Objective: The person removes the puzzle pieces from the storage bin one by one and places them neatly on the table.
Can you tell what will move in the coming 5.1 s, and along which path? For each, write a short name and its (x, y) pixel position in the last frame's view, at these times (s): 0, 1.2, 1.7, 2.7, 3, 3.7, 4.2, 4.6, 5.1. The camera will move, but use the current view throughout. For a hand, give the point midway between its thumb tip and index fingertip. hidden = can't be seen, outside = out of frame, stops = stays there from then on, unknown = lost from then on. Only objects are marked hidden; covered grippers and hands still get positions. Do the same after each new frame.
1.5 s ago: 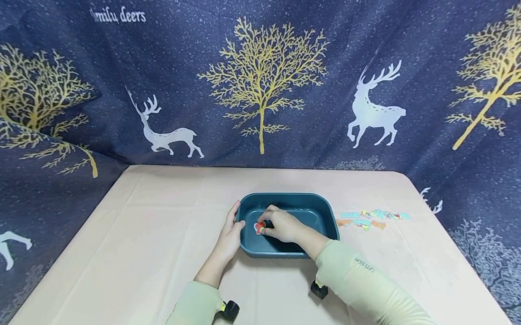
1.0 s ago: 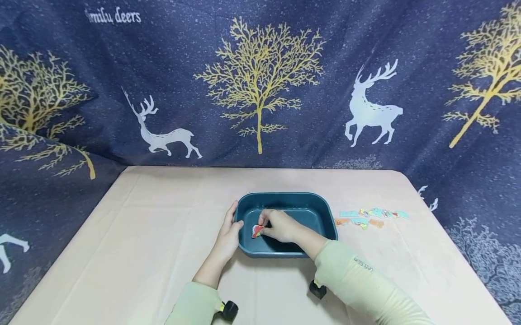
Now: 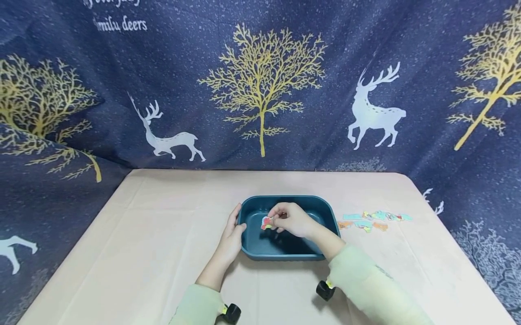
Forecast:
red and yellow puzzle piece: (268, 223) (299, 215) (317, 213) (357, 215) (369, 216) (392, 222) (397, 227) stops
right hand: (269, 221) (303, 213) (321, 211) (362, 212) (375, 214) (400, 217) (405, 222) stops

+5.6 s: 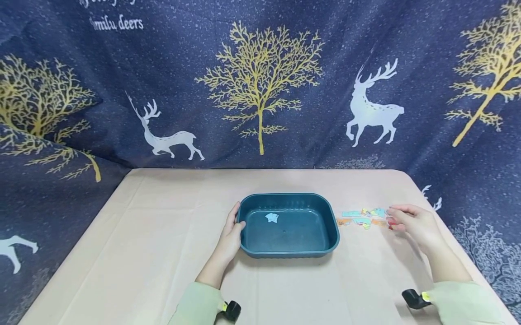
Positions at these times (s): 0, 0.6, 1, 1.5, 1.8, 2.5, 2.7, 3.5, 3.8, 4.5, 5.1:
light blue puzzle piece: (272, 217) (272, 217) (272, 217) (272, 217) (272, 217) (272, 217) (272, 217) (271, 218) (272, 219) (276, 219) (293, 213)
right hand: (389, 210) (354, 201) (337, 200) (308, 204) (291, 208) (276, 211) (274, 213) (271, 219) (271, 220) (275, 219) (291, 211)

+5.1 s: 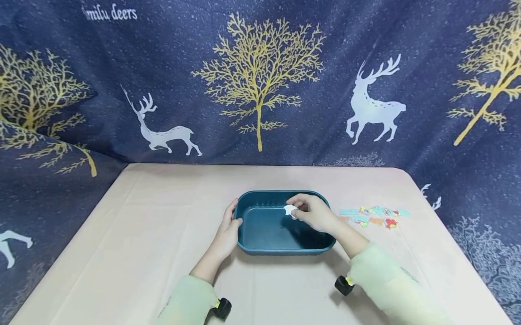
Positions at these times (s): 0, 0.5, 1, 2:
light blue puzzle piece: (291, 210) (311, 206) (338, 210) (395, 215)
right hand: (288, 209) (309, 205) (338, 207) (395, 211)

